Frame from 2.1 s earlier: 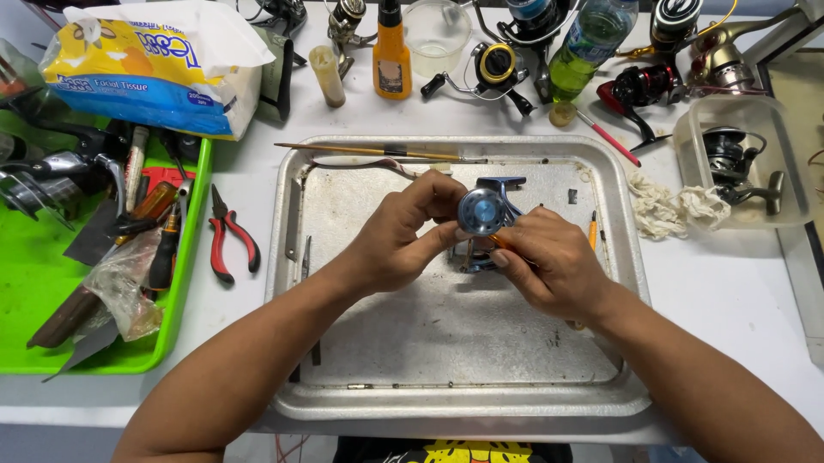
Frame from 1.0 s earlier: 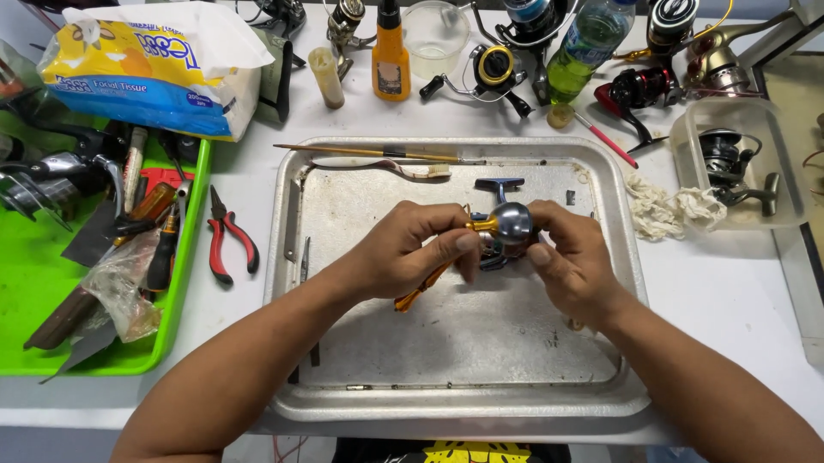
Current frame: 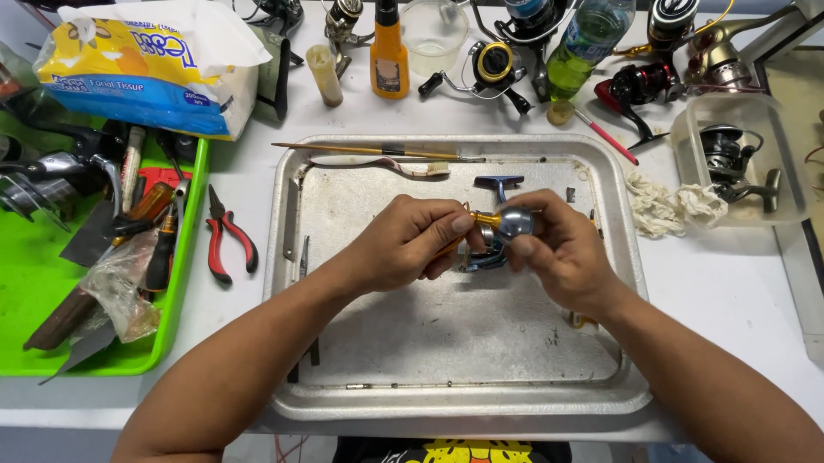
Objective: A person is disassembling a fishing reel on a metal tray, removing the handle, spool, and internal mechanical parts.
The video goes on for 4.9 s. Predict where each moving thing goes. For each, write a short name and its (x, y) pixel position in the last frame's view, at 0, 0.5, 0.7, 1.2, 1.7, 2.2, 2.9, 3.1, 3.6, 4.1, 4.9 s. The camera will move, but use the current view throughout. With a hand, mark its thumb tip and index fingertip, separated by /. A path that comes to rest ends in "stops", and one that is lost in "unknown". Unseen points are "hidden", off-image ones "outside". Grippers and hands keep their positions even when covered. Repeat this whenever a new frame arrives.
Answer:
gold reel handle with round blue knob: (487, 224) (485, 223) (486, 227) (497, 226) (518, 211) (479, 249) (521, 246) (525, 260) (522, 275) (512, 276) (512, 278)
left hand: (469, 213)/(476, 253) (468, 214)/(477, 253) (473, 220)/(480, 258) (471, 236)/(503, 218) (441, 197)/(463, 188) (460, 221)/(469, 204) (463, 228)/(474, 242) (469, 235)/(496, 213) (488, 250)/(518, 215) (494, 264)/(495, 242) (495, 264)/(497, 248)
right hand: (515, 242)/(500, 216) (520, 230)/(493, 220) (524, 220)/(495, 250) (554, 205)/(511, 215) (569, 220)/(552, 187) (496, 275)/(480, 238) (519, 235)/(506, 254) (519, 230)/(504, 251) (506, 251)/(498, 281) (498, 256)/(489, 292) (494, 266)/(495, 298)

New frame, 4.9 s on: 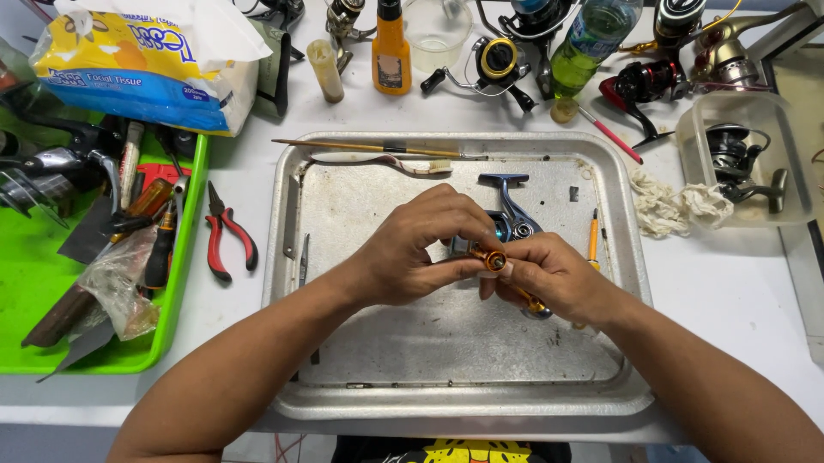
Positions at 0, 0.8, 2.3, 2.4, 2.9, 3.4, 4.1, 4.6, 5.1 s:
gold reel handle with round blue knob: (512, 279) (495, 222) (487, 223) (487, 222) (495, 219) (490, 226) (375, 205) (350, 225) (342, 221)
left hand: (495, 265)/(497, 249) (467, 209)/(470, 185) (472, 223)/(476, 208) (468, 210)/(481, 204) (466, 209)/(483, 181) (480, 237)/(493, 188) (358, 160)/(366, 157) (348, 186)/(358, 185) (391, 206)/(391, 190)
right hand: (494, 267)/(495, 299) (524, 238)/(504, 231) (532, 214)/(509, 205) (537, 211)/(514, 201) (537, 210)/(515, 199) (524, 217)/(516, 198) (554, 191)/(552, 162) (501, 282)/(491, 207) (505, 277)/(495, 214)

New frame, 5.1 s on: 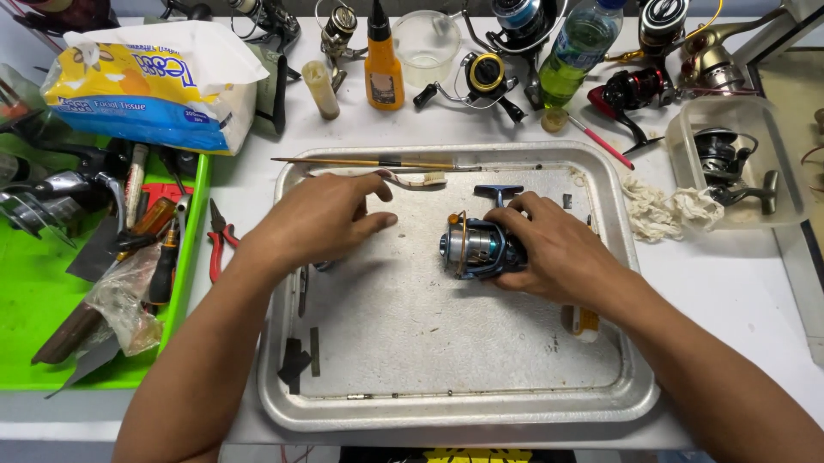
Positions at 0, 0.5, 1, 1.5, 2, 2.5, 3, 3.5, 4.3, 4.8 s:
blue spinning reel with gold bail: (488, 244) (503, 227) (442, 204) (448, 232) (463, 249) (467, 252) (428, 204) (416, 185) (442, 204) (454, 227)
left hand: (387, 217)/(388, 202) (483, 281)/(481, 237) (411, 179)/(446, 175) (427, 210)/(464, 201) (464, 270)/(480, 216) (466, 276)/(484, 225) (431, 232)/(442, 169) (429, 226)/(413, 150) (461, 239)/(435, 152) (458, 237)/(473, 199)
right hand: (503, 283)/(490, 222) (490, 250)/(529, 193) (485, 290)/(498, 199) (508, 259)/(505, 218) (514, 262)/(517, 237) (514, 266)/(519, 247) (651, 233)/(692, 144) (525, 267)/(542, 202) (516, 305)/(540, 236) (517, 223)/(509, 235)

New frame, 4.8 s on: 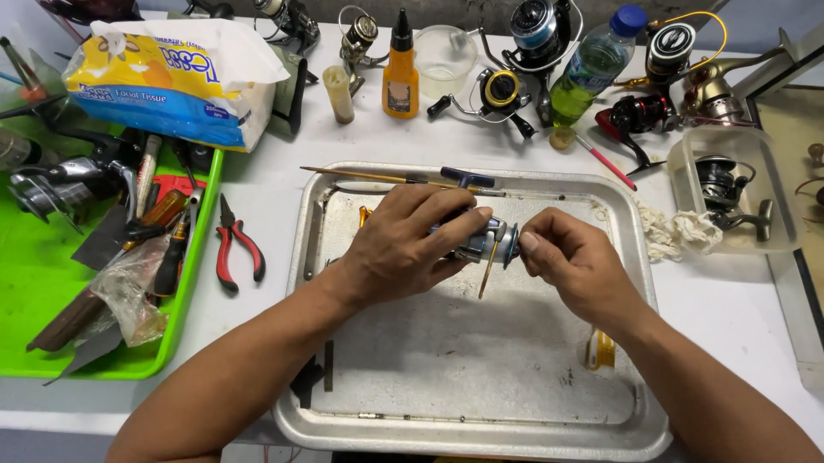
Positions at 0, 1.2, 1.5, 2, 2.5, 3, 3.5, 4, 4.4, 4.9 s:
blue spinning reel with gold bail: (469, 237) (460, 243) (463, 242) (466, 248) (415, 179) (454, 215) (465, 243) stops
left hand: (469, 247)/(490, 211) (464, 244)/(482, 230) (465, 241)/(484, 235) (473, 263)/(476, 213) (406, 166)/(402, 133) (470, 244)/(461, 167) (479, 255)/(513, 252) (479, 256)/(517, 256) (476, 255)/(514, 257) (472, 252)/(509, 252)
right hand: (528, 236)/(519, 247) (507, 262)/(502, 272) (530, 245)/(524, 255) (529, 255)/(515, 262) (565, 203)/(571, 178) (542, 222)/(536, 206) (512, 263)/(512, 252) (521, 254)/(510, 254) stops

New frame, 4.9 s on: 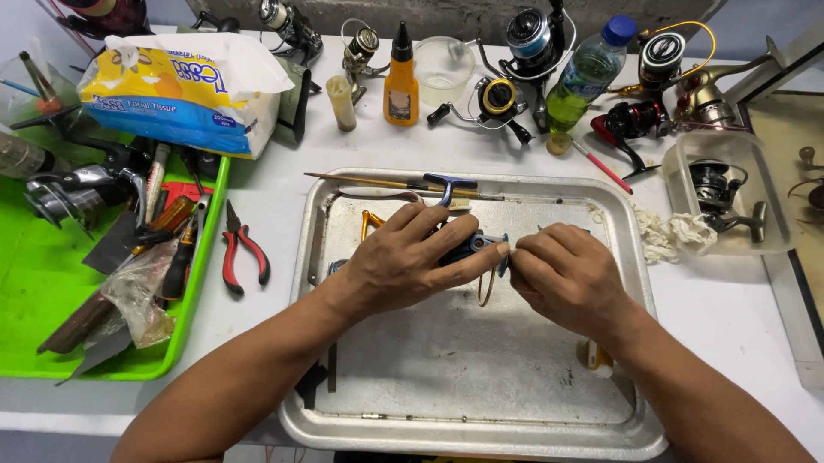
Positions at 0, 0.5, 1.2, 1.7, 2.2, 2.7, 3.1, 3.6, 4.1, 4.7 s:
left hand: (471, 253)/(506, 251) (475, 255)/(514, 257) (474, 255)/(510, 251) (475, 258)/(508, 259) (473, 256)/(509, 259) (470, 259)/(496, 237) (477, 262)/(505, 248) stops
right hand: (515, 254)/(510, 258) (515, 259)/(505, 260) (507, 263)/(506, 248) (520, 252)/(507, 255) (515, 263)/(514, 244) (512, 262)/(513, 245) (528, 244)/(522, 249) (527, 245)/(515, 260) (511, 264)/(513, 242) (518, 249)/(514, 255)

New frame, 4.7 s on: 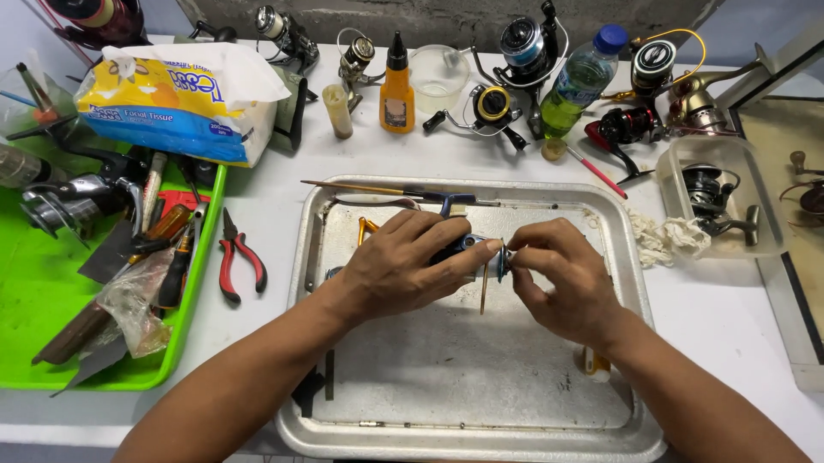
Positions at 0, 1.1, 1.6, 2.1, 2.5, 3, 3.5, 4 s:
left hand: (472, 265)/(499, 249) (471, 257)/(503, 250) (469, 259)/(505, 260) (470, 260)/(506, 258) (467, 259)/(503, 258) (468, 259)/(504, 259) (466, 258)/(504, 259) (471, 263)/(510, 264)

